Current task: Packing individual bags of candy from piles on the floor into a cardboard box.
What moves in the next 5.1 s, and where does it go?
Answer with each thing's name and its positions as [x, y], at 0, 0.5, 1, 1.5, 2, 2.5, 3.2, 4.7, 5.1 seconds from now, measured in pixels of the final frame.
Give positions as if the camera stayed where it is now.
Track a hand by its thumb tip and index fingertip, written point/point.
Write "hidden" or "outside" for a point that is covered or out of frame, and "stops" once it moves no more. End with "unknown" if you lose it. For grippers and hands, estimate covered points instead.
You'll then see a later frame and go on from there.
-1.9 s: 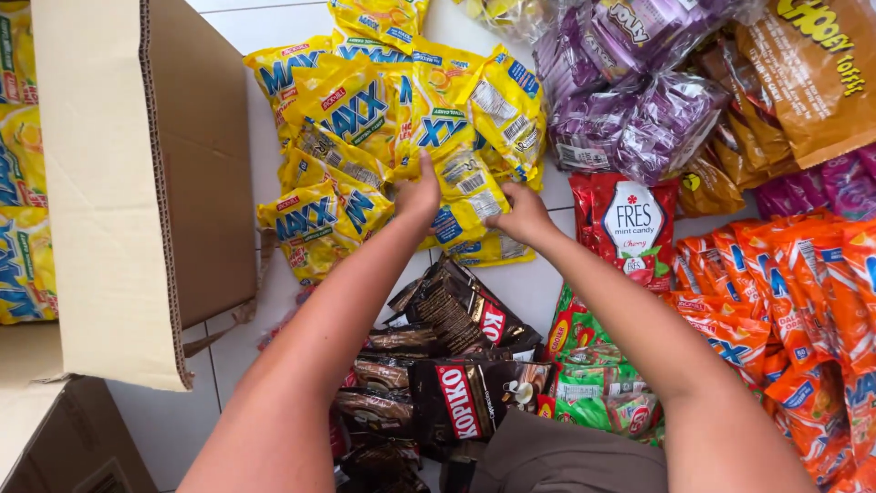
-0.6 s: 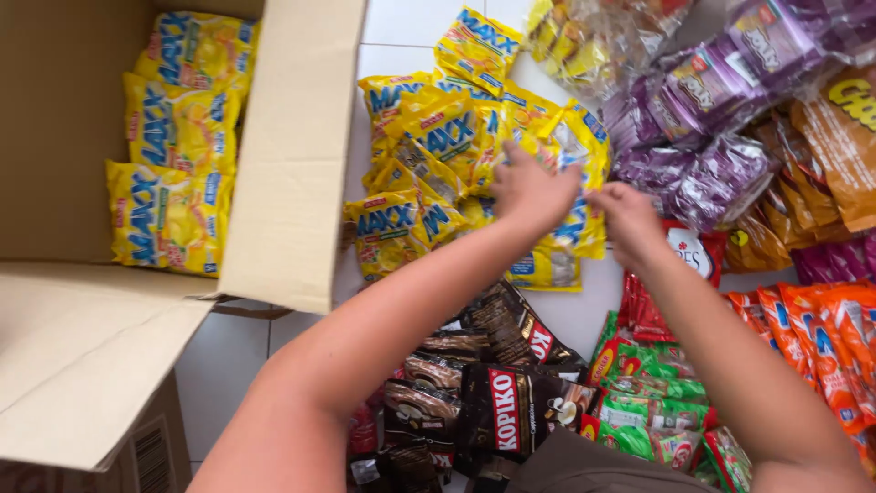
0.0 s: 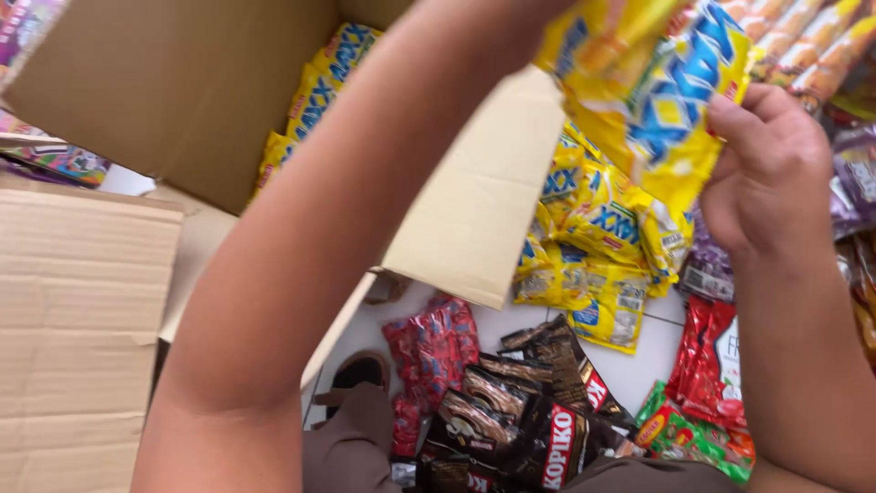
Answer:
yellow Maxx candy bag: [657, 89] [415, 12] [424, 76] [397, 59] stops
yellow Maxx candy bag: [606, 304] [606, 304] [606, 304] [606, 304] [606, 304] [599, 290] [576, 295] [612, 128] [414, 60]
right hand: [722, 106]/[716, 93] [450, 28]/[451, 18] [446, 89]/[445, 87] [453, 33]/[455, 36] [732, 158]/[725, 157] [616, 302]/[628, 295] [592, 335]/[600, 312] [681, 126]/[680, 119] [445, 62]/[455, 64]

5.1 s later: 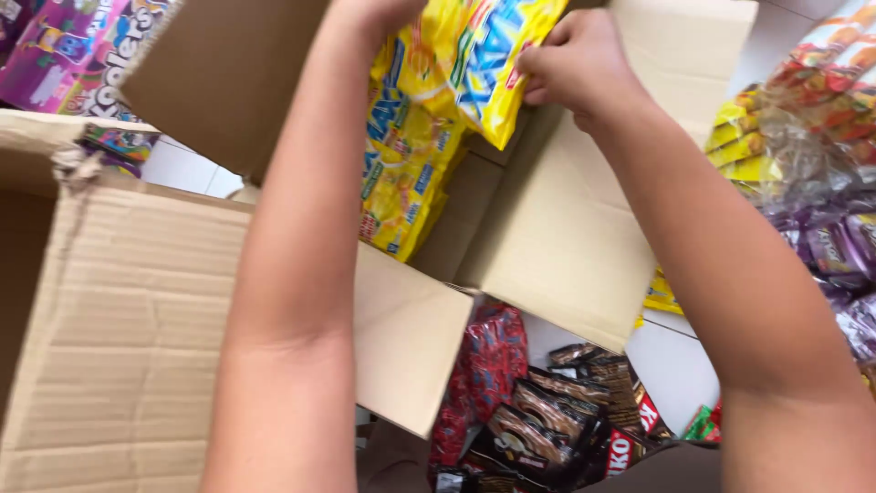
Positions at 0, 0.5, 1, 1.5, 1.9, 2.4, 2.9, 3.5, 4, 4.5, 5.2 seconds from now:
yellow Maxx candy bag: [486, 55] [429, 126] [399, 111] stops
yellow Maxx candy bag: hidden hidden hidden hidden [735, 241] [706, 252] [625, 287] [666, 315] outside [464, 119] [358, 184]
left hand: outside [424, 95]/[415, 95] [423, 63]/[410, 45] outside [670, 319]/[653, 317] [620, 279]/[612, 223] [598, 281]/[584, 250] [674, 257]/[608, 241] unknown
right hand: [518, 58]/[529, 60] [453, 132]/[457, 128] [487, 105]/[488, 98] [839, 193]/[811, 186] [698, 293]/[739, 272] [703, 311]/[694, 280] [648, 307]/[657, 285] [682, 309]/[682, 311] outside [530, 129]/[524, 78] [385, 187]/[388, 178]

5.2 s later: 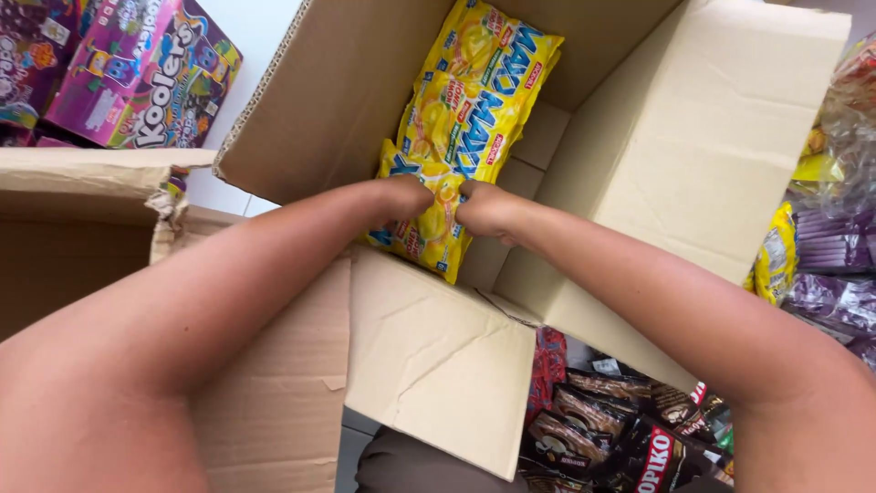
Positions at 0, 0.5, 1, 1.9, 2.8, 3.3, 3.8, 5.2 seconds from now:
yellow Maxx candy bag: [424, 212] [459, 238] stops
yellow Maxx candy bag: [560, 269] [560, 269] [560, 269] [624, 297] outside outside [577, 9] [496, 81]
left hand: [428, 203]/[421, 207] [857, 237]/[851, 218] [609, 361]/[585, 333] [590, 275]/[564, 262] outside/[840, 269] unknown
right hand: [453, 215]/[452, 204] [786, 163]/[749, 149] [646, 291]/[630, 289] [663, 290]/[660, 292] outside outside [612, 19]/[607, 14] [838, 79]/[831, 47]

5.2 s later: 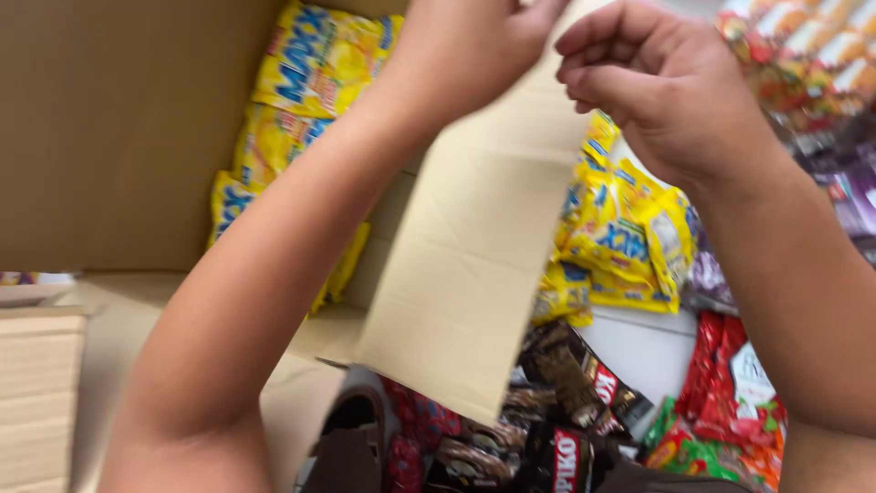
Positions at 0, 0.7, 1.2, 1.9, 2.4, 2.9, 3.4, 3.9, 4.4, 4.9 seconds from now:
yellow Maxx candy bag: [477, 273] [477, 273] [512, 281] [576, 276] [701, 317] [701, 345] [379, 112] [369, 131] [369, 132] [341, 143]
left hand: outside/[533, 9] [560, 349]/[530, 331] [477, 263]/[448, 253] [545, 283]/[525, 271] [699, 405]/[610, 334] [618, 359]/[559, 270] [330, 18]/[293, 55] [325, 98]/[300, 96] [372, 121]/[326, 100] [737, 208]/[696, 212]
right hand: [580, 82]/[570, 48] [572, 312]/[564, 301] [546, 288]/[544, 288] [602, 281]/[602, 279] [762, 275]/[734, 268] [833, 313]/[755, 283] [441, 125]/[461, 102] [386, 143]/[395, 135] [397, 150]/[398, 141] [666, 235]/[639, 214]

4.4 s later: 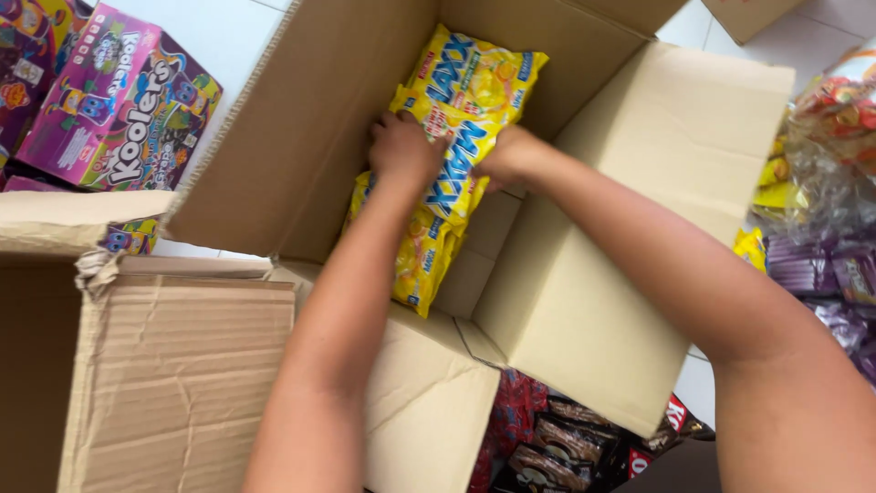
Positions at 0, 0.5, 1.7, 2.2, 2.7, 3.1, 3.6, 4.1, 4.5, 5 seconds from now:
yellow Maxx candy bag: hidden hidden [636, 319] [618, 331] [664, 353] [873, 343] [600, 206] [405, 231] [399, 237] [349, 236]
left hand: [446, 142]/[401, 118] outside [597, 298]/[595, 318] [565, 285]/[560, 297] [629, 344]/[588, 308] outside/[754, 295] [520, 216]/[532, 109] [378, 233]/[371, 178] [367, 229]/[365, 207] [776, 249]/[754, 225]
right hand: [471, 173]/[471, 162] [802, 299]/[774, 275] [676, 347]/[662, 337] [672, 397]/[661, 364] [693, 352]/[685, 350] outside [740, 253]/[729, 164] [455, 246]/[443, 221] [428, 257]/[418, 242] [782, 271]/[755, 254]

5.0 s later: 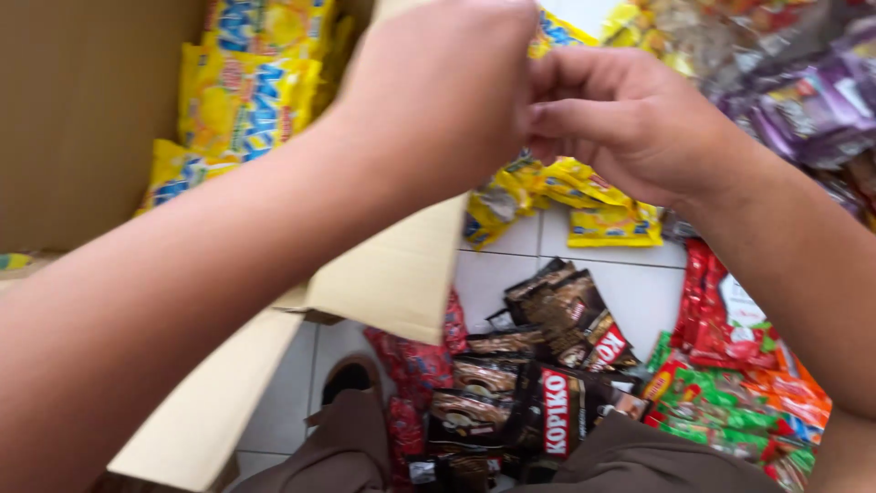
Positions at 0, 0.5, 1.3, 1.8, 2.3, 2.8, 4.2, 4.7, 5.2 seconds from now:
yellow Maxx candy bag: [616, 223] [625, 198] [643, 188] stops
yellow Maxx candy bag: [640, 147] [640, 147] [635, 153] [617, 215] [580, 230] [576, 231] [638, 259] [590, 303] [295, 114]
yellow Maxx candy bag: [583, 143] [583, 143] [581, 169] [546, 249] hidden hidden hidden hidden hidden
left hand: [526, 95]/[502, 75] [623, 227]/[615, 208] [580, 195]/[566, 185] [530, 246]/[523, 243] [580, 200]/[573, 170] [593, 200]/[583, 181] [612, 228]/[586, 236] [472, 306]/[485, 262] [133, 231]/[130, 164]
right hand: [532, 117]/[509, 107] [638, 214]/[641, 196] [640, 204]/[642, 175] [663, 222]/[647, 210] [615, 263]/[615, 267] [598, 272]/[597, 295] [686, 222]/[663, 206] [730, 236]/[651, 190] [322, 58]/outside

